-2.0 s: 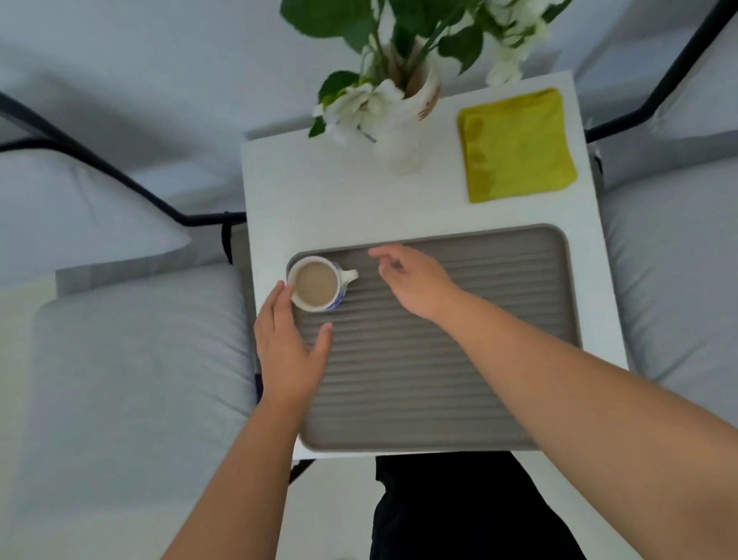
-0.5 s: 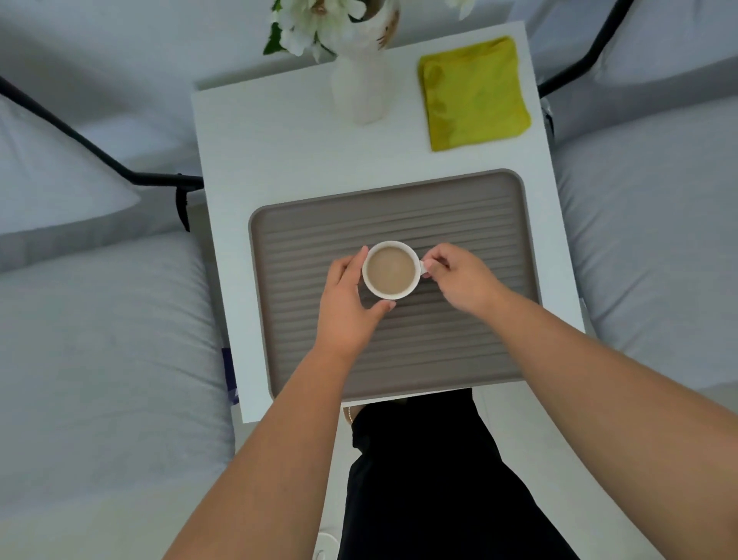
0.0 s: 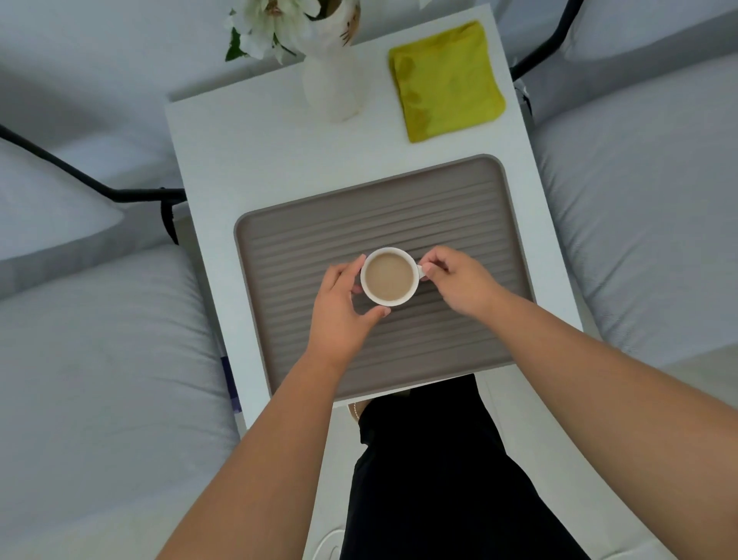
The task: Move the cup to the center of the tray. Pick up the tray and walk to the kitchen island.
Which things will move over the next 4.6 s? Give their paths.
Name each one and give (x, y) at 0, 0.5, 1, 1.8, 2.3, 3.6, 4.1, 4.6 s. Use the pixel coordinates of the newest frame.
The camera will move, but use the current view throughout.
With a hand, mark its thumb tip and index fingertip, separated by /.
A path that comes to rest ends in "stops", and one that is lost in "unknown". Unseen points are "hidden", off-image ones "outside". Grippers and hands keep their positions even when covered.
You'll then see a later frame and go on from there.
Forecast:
blue and white coffee cup: (390, 277) (388, 285) (390, 283) (366, 296) (262, 326) hidden hidden hidden
gray ribbed tray: (386, 281) (386, 281) (386, 281) (368, 305) (271, 363) hidden hidden hidden
left hand: (388, 311)/(365, 256) (378, 318)/(351, 266) (274, 335)/(257, 301) (234, 363)/(215, 337) (61, 474)/(28, 436) unknown
right hand: (426, 264)/(419, 270) (424, 266)/(416, 266) (513, 276)/(534, 250) (521, 268)/(520, 253) (492, 248)/(484, 228) unknown

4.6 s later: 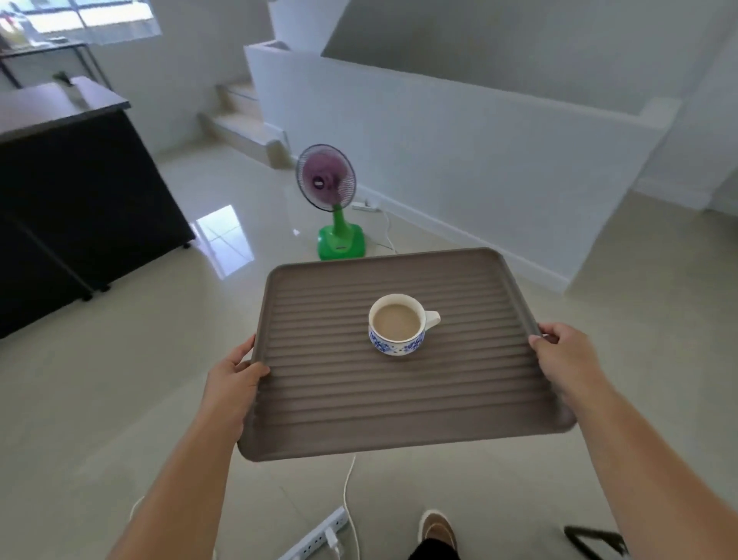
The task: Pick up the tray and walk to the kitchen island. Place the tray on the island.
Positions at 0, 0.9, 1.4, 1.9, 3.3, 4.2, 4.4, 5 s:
blue and white coffee cup: (397, 324) (237, 227) (174, 193) (130, 152) outside outside outside outside
gray ribbed tray: (398, 351) (239, 234) (174, 191) (134, 146) outside outside outside outside
left hand: (267, 370)/(261, 333) (148, 285)/(124, 272) (92, 237)/(69, 227) (69, 190)/(45, 186) outside outside outside outside
right hand: (528, 338)/(527, 330) (321, 202)/(319, 200) (249, 173)/(251, 171) (194, 130)/(193, 130) (63, 103)/(64, 103) (60, 102)/(64, 103) (56, 100)/(59, 104) (56, 96)/(60, 100)

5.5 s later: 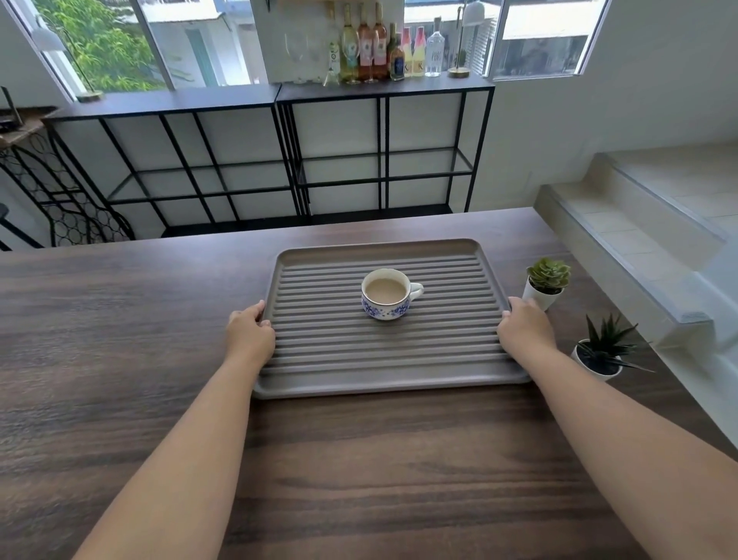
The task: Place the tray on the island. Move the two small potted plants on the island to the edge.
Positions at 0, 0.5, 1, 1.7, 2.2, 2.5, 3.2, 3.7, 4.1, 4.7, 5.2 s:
round green succulent in white pot: (545, 283) (545, 283) (545, 283) (545, 283) (545, 283) (545, 283) (545, 283) (544, 284) (541, 282) (533, 248) (502, 209)
spiky dark succulent in white pot: (601, 352) (601, 352) (601, 352) (601, 352) (601, 352) (601, 352) (601, 352) (601, 352) (598, 348) (611, 266) (557, 211)
left hand: (264, 321)/(260, 301) (266, 327)/(258, 312) (272, 320)/(257, 306) (385, 318)/(365, 286) (390, 315)/(371, 283) (391, 311)/(356, 275) (511, 336)/(498, 290) (556, 312)/(517, 265) (565, 308)/(530, 266) (556, 267)/(529, 238) (523, 223)/(496, 201)
right hand: (510, 313)/(508, 309) (513, 309)/(511, 303) (499, 317)/(510, 298) (428, 297)/(425, 285) (424, 297)/(423, 285) (430, 305)/(428, 287) (591, 403)/(588, 394) (582, 382)/(628, 359) (567, 368)/(592, 346) (584, 286)/(603, 269) (542, 230)/(558, 212)

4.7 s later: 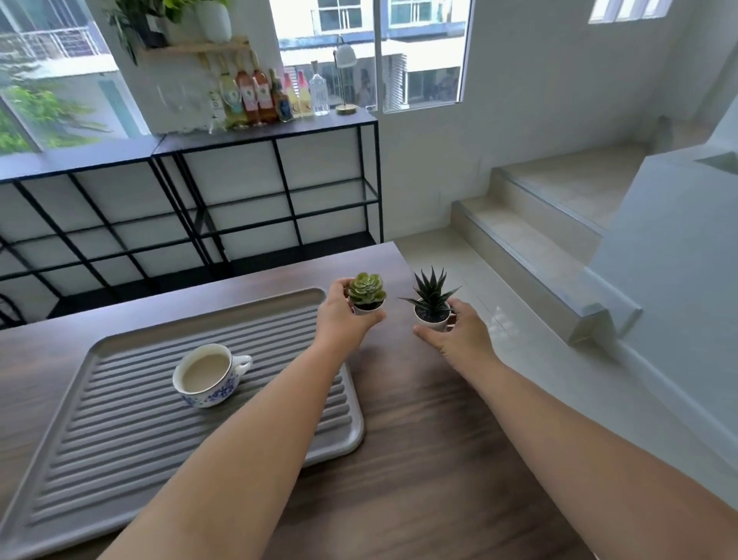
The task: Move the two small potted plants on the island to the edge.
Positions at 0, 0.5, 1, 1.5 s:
round green succulent in white pot: (367, 294) (341, 254) (348, 254) (348, 248)
spiky dark succulent in white pot: (432, 306) (396, 250) (389, 246) (382, 240)
left hand: (386, 313)/(359, 285) (359, 268)/(333, 248) (364, 266)/(342, 250) (363, 261)/(342, 241)
right hand: (411, 331)/(433, 308) (384, 270)/(402, 249) (378, 262)/(395, 243) (373, 259)/(389, 237)

